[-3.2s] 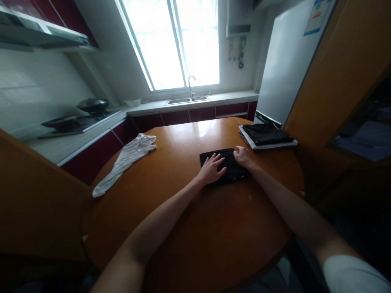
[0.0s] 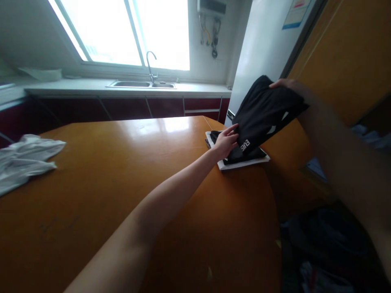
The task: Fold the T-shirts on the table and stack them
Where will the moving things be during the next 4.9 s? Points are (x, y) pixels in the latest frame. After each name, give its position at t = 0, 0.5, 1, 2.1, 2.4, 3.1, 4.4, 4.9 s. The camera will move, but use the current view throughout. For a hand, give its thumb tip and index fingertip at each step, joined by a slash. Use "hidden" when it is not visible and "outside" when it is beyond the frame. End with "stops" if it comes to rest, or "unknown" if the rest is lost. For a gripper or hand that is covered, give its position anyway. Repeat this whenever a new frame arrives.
folded black T-shirt with white lettering: (264, 116) (241, 144) (239, 147) stops
white T-shirt: (24, 160) (24, 160) (24, 160) (24, 160) (24, 160) (24, 160) (96, 173) (112, 177)
left hand: (240, 135)/(236, 123) (225, 144)/(223, 134) (227, 137)/(226, 129) (188, 168)/(185, 156) (141, 198)/(140, 182) (54, 202)/(56, 191) (45, 208)/(65, 194) (99, 212)/(114, 195)

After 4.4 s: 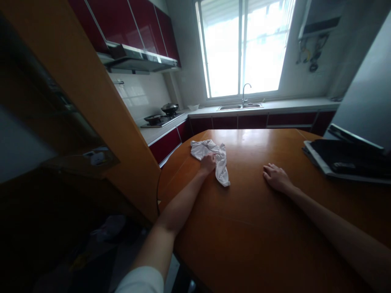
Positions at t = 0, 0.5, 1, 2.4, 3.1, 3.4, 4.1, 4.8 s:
white T-shirt: (213, 155) (222, 158) (226, 159) (239, 159) (239, 163) (239, 163) (240, 163) (247, 163)
left hand: (215, 157)/(218, 155) (233, 166)/(239, 161) (223, 163)/(224, 161) (224, 161)/(223, 159) (226, 156)/(229, 154) (232, 164)/(237, 162) (221, 158)/(224, 155) (226, 164)/(230, 161)
right hand: (264, 173)/(264, 168) (273, 163)/(270, 160) (241, 190)/(236, 185) (265, 172)/(261, 169) (255, 179)/(246, 171) (248, 189)/(241, 181) (240, 192)/(240, 191) (276, 164)/(271, 164)

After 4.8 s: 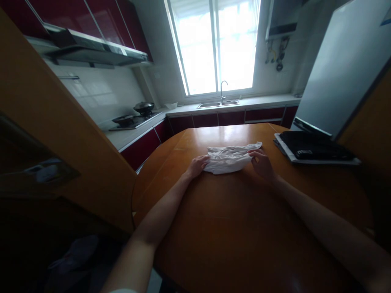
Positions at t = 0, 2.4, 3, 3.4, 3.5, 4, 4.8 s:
white T-shirt: (227, 160) (240, 184) (234, 179) (230, 175) (230, 176) (231, 181) (230, 180)
left hand: (207, 163)/(210, 159) (210, 157)/(208, 154) (201, 137)/(200, 136) (201, 128)/(199, 130) (202, 130)/(200, 131) (201, 135)/(200, 133) (203, 136)/(204, 134)
right hand: (252, 158)/(247, 158) (263, 150)/(262, 147) (251, 137)/(254, 136) (249, 123)/(250, 122) (251, 124)/(251, 121) (252, 131)/(253, 126) (245, 133)/(246, 134)

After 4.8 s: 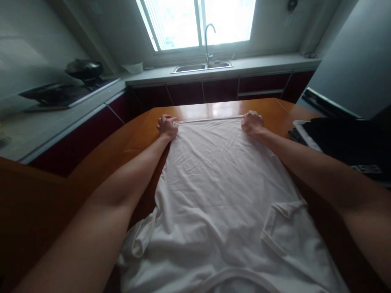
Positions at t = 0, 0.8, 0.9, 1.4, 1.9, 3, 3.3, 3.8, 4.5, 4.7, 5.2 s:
white T-shirt: (220, 199) (215, 195) (215, 195) (218, 184) (222, 188) (226, 210) (224, 212) (225, 210) (228, 249) (227, 244) (227, 244)
left hand: (176, 124)/(178, 120) (186, 135)/(187, 127) (180, 142)/(180, 135) (158, 226)/(157, 202) (115, 202)/(123, 197) outside outside outside outside outside/(131, 277) outside
right hand: (243, 118)/(244, 120) (236, 124)/(236, 124) (236, 136)/(236, 137) (258, 217)/(262, 206) (342, 198)/(341, 191) outside outside outside outside outside outside

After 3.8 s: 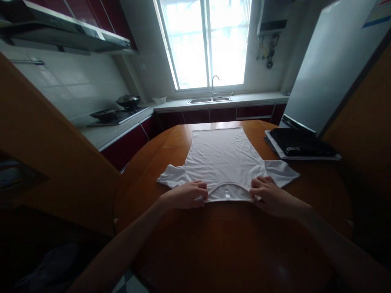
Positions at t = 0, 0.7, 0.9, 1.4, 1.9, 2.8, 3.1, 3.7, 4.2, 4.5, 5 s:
white T-shirt: (223, 160) (224, 168) (224, 170) stops
left hand: (203, 205)/(205, 203) (199, 215)/(203, 211) (181, 185)/(182, 184) (162, 204)/(165, 201) (181, 185)/(180, 174) (197, 220)/(201, 223) (195, 195)/(202, 191) (198, 166)/(195, 156) (197, 147)/(193, 142) (195, 143)/(192, 140) (198, 138)/(194, 134)
right hand: (256, 201)/(256, 203) (259, 215)/(252, 219) (274, 200)/(266, 196) (281, 207)/(274, 198) (273, 180)/(272, 171) (275, 214)/(274, 221) (279, 186)/(271, 181) (254, 168)/(253, 159) (242, 151)/(246, 146) (240, 142)/(243, 138) (237, 134)/(241, 131)

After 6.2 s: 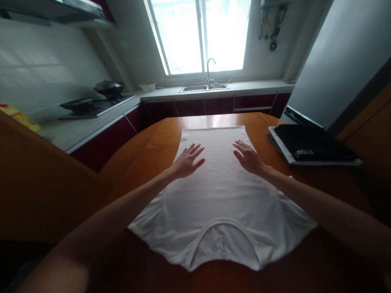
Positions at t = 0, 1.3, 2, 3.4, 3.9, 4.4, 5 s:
left hand: (204, 159)/(204, 148) (215, 240)/(218, 200) (209, 253)/(214, 199) (164, 163)/(167, 160) (183, 132)/(179, 133) (186, 128)/(182, 127) (183, 129)/(181, 126)
right hand: (234, 152)/(232, 145) (226, 206)/(220, 192) (220, 218)/(218, 197) (217, 226)/(213, 203) (229, 209)/(223, 193) (230, 208)/(223, 194) (230, 210)/(222, 198)

